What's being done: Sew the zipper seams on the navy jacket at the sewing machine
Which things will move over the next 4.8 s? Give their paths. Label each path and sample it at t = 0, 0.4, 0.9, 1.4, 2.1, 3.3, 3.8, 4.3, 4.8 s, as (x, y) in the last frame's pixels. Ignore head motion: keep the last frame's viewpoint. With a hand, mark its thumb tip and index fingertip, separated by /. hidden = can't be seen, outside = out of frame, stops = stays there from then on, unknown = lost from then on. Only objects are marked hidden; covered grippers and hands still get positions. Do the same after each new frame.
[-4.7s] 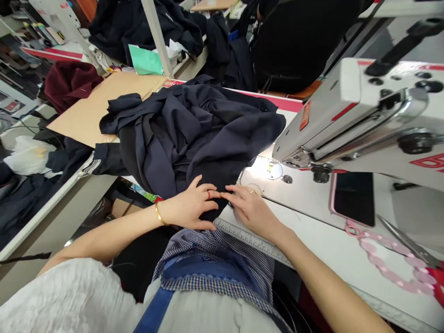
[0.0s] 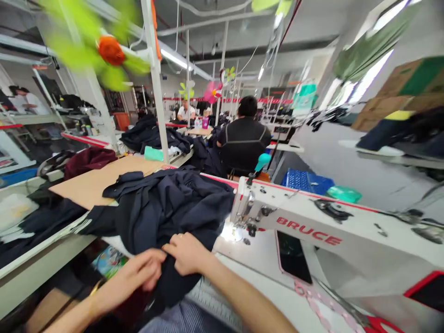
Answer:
navy jacket: (170, 211) (180, 219) (178, 220) (181, 221) (172, 232) (166, 226) (165, 227) stops
right hand: (170, 267)/(162, 255) (225, 306)/(213, 307) (192, 281)/(202, 254) (194, 287)/(208, 257) (193, 211)/(202, 196) (199, 199)/(198, 198) (200, 198)/(199, 199) (202, 197)/(201, 195) (181, 214)/(180, 208)

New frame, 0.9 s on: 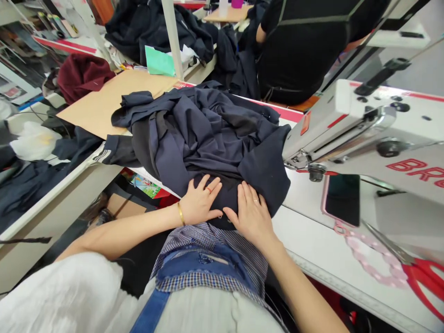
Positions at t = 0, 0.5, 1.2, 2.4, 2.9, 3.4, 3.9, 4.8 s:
navy jacket: (208, 148) (212, 150) (200, 161) (193, 154) (193, 155) (191, 156) (191, 157) (175, 142)
left hand: (223, 213)/(223, 185) (200, 215)/(209, 188) (244, 135)/(242, 123) (232, 118)/(231, 121) (232, 116)/(230, 124) (231, 116)/(231, 124) (224, 109)/(223, 122) (214, 138)/(201, 116)
right hand: (226, 206)/(238, 184) (228, 209)/(243, 187) (230, 137)/(244, 115) (237, 121)/(235, 121) (238, 120)/(235, 122) (241, 119)/(238, 116) (211, 142)/(209, 134) (225, 133)/(240, 115)

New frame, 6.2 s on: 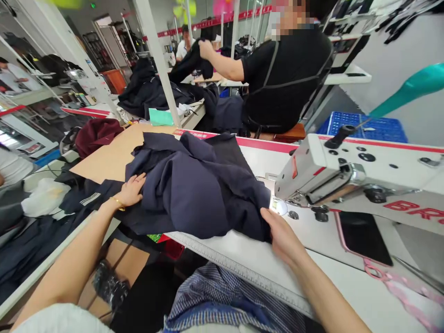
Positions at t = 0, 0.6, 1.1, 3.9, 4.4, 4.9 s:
navy jacket: (194, 185) (192, 179) (198, 181) (143, 152) (183, 187) (181, 189)
right hand: (259, 208)/(253, 203) (249, 204)/(244, 202) (252, 200)/(245, 202) (196, 170)/(190, 156) (272, 254)/(275, 236) (258, 220)/(253, 211)

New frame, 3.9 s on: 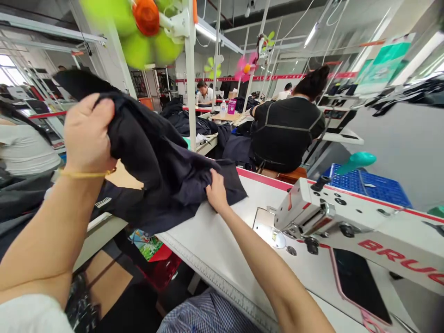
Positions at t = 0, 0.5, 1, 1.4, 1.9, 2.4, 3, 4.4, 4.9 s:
navy jacket: (170, 166) (196, 201) (197, 201) (197, 201) (201, 200) (194, 199) (202, 202) (217, 201) (211, 199)
right hand: (208, 189)/(205, 177) (268, 278)/(271, 264) (258, 241)/(254, 234) (236, 226)/(254, 217) (256, 224)/(250, 215) (267, 236)/(255, 224) (258, 287)/(249, 295) (277, 262)/(274, 262) (259, 260)/(259, 256)

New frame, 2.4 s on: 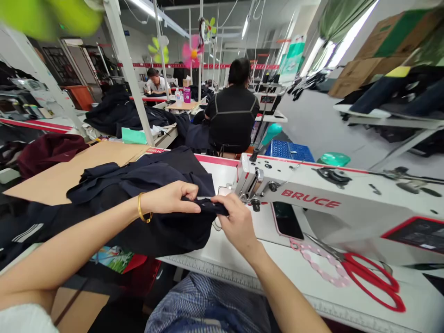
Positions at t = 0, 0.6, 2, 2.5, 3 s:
navy jacket: (146, 194) (164, 195) (179, 190) (173, 190) (170, 193)
left hand: (202, 209)/(188, 205) (233, 226)/(230, 226) unknown
right hand: (221, 208)/(210, 202) (222, 253)/(217, 263) (237, 227)/(235, 228) (224, 230)/(223, 228) (236, 229)/(232, 229)

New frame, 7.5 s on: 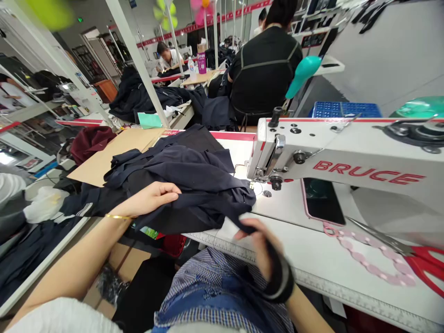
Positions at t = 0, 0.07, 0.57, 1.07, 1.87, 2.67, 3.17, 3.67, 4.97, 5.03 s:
navy jacket: (180, 179) (178, 175) (175, 171) (218, 158) (180, 173) (185, 167) (189, 167) (187, 166) (183, 170) (182, 170)
black zipper: (274, 264) (233, 268) (242, 237) (265, 240) (261, 225) (258, 224) (258, 224) (259, 225) stops
left hand: (180, 196)/(179, 201) (181, 196)/(179, 202) (229, 210)/(235, 213) (256, 210)/(246, 214) (239, 206)/(239, 202) (246, 194)/(243, 197) (243, 192)/(249, 193) (244, 193)/(247, 194) (247, 177)/(247, 180) (247, 179)/(247, 181)
right hand: (259, 229)/(239, 219) (251, 236)/(233, 227) (252, 230)/(247, 238) (255, 215)/(251, 202) (261, 195)/(252, 190) (256, 198)/(248, 199) (256, 200)/(249, 196) (256, 200)/(247, 196) (260, 197)/(251, 198) (259, 197)/(251, 199)

